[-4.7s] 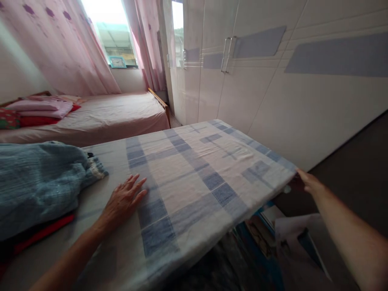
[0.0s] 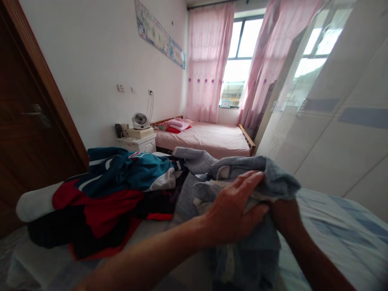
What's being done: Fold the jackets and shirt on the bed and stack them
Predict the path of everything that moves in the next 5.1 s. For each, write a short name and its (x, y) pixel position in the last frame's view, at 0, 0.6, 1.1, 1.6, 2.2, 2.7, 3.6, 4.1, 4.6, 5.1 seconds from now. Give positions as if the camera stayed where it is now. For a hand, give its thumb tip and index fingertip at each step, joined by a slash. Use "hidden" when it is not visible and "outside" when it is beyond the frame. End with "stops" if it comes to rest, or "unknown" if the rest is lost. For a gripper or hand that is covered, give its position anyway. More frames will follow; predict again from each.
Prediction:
light blue tweed jacket: (233, 198) (257, 223) (265, 221) (249, 246) (245, 226) (254, 222) (253, 239) (250, 253) (241, 224) (239, 218)
left hand: (266, 206)/(272, 176) (208, 209)/(198, 190) (203, 177)/(209, 171) (179, 177)/(182, 171) (185, 168)/(186, 171) (191, 155)/(191, 143) unknown
right hand: (264, 186)/(256, 174) outside (315, 250)/(303, 235) (310, 243)/(295, 228) (281, 170)/(276, 174) (341, 208)/(342, 212) outside (344, 253)/(336, 245) (276, 194)/(276, 192) (276, 175)/(280, 170)

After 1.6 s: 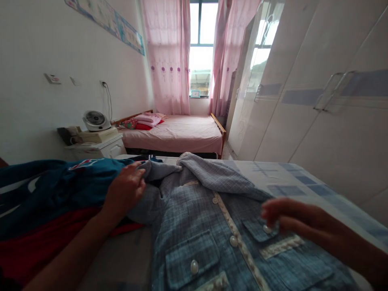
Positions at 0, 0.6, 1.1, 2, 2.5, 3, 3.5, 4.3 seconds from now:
light blue tweed jacket: (221, 226) (218, 209) (225, 203) (223, 219) (222, 233) (216, 207) (212, 203) (214, 209)
left hand: (144, 180)/(147, 172) (152, 168)/(155, 171) (157, 152)/(155, 139) unknown
right hand: (264, 210)/(254, 199) (242, 151)/(239, 155) (286, 172)/(287, 175) (332, 234)/(323, 220) (288, 207)/(284, 202) (242, 173)/(243, 170) (240, 156)/(243, 151) (236, 176)/(233, 169)

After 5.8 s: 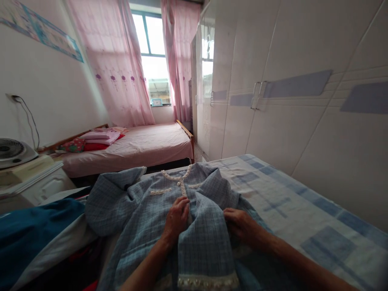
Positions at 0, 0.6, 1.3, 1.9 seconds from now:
light blue tweed jacket: (187, 228) (188, 220) (193, 219) (191, 219)
left hand: (188, 203)/(193, 201) (177, 231)/(184, 207) (218, 170)/(216, 172) (206, 256)/(217, 227)

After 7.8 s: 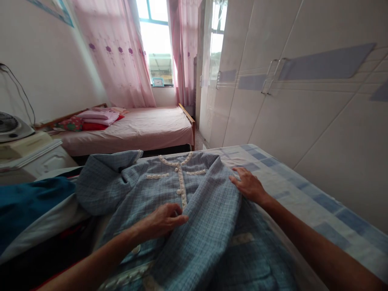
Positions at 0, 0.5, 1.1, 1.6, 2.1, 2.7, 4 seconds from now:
light blue tweed jacket: (185, 218) (185, 222) (182, 223) (184, 217) (184, 210) (170, 222) (182, 219)
left hand: (190, 219)/(183, 224) (171, 237)/(173, 226) (180, 272)/(187, 235) (185, 281)/(192, 247) (107, 160)/(90, 155) (148, 285)/(151, 264) (110, 228)/(113, 225)
right hand: (230, 177)/(230, 170) (233, 173)/(232, 176) (216, 165)/(213, 165) (204, 175)/(208, 166) (205, 179)/(208, 170) (205, 178)/(206, 172) (195, 187)/(193, 185)

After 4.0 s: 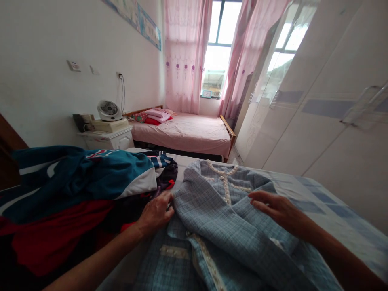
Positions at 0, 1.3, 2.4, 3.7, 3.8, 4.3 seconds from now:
light blue tweed jacket: (230, 226) (221, 203) (220, 201) (236, 242) (234, 241) (232, 240)
left hand: (171, 205)/(174, 203) (174, 203)/(182, 195) (174, 204)/(176, 204) (185, 208)/(189, 198) (185, 211)/(188, 200) (198, 202)/(200, 194)
right hand: (254, 201)/(248, 198) (196, 161)/(197, 164) (183, 163)/(181, 163) (298, 241)/(282, 232) (290, 253)/(280, 243) (287, 266)/(278, 244)

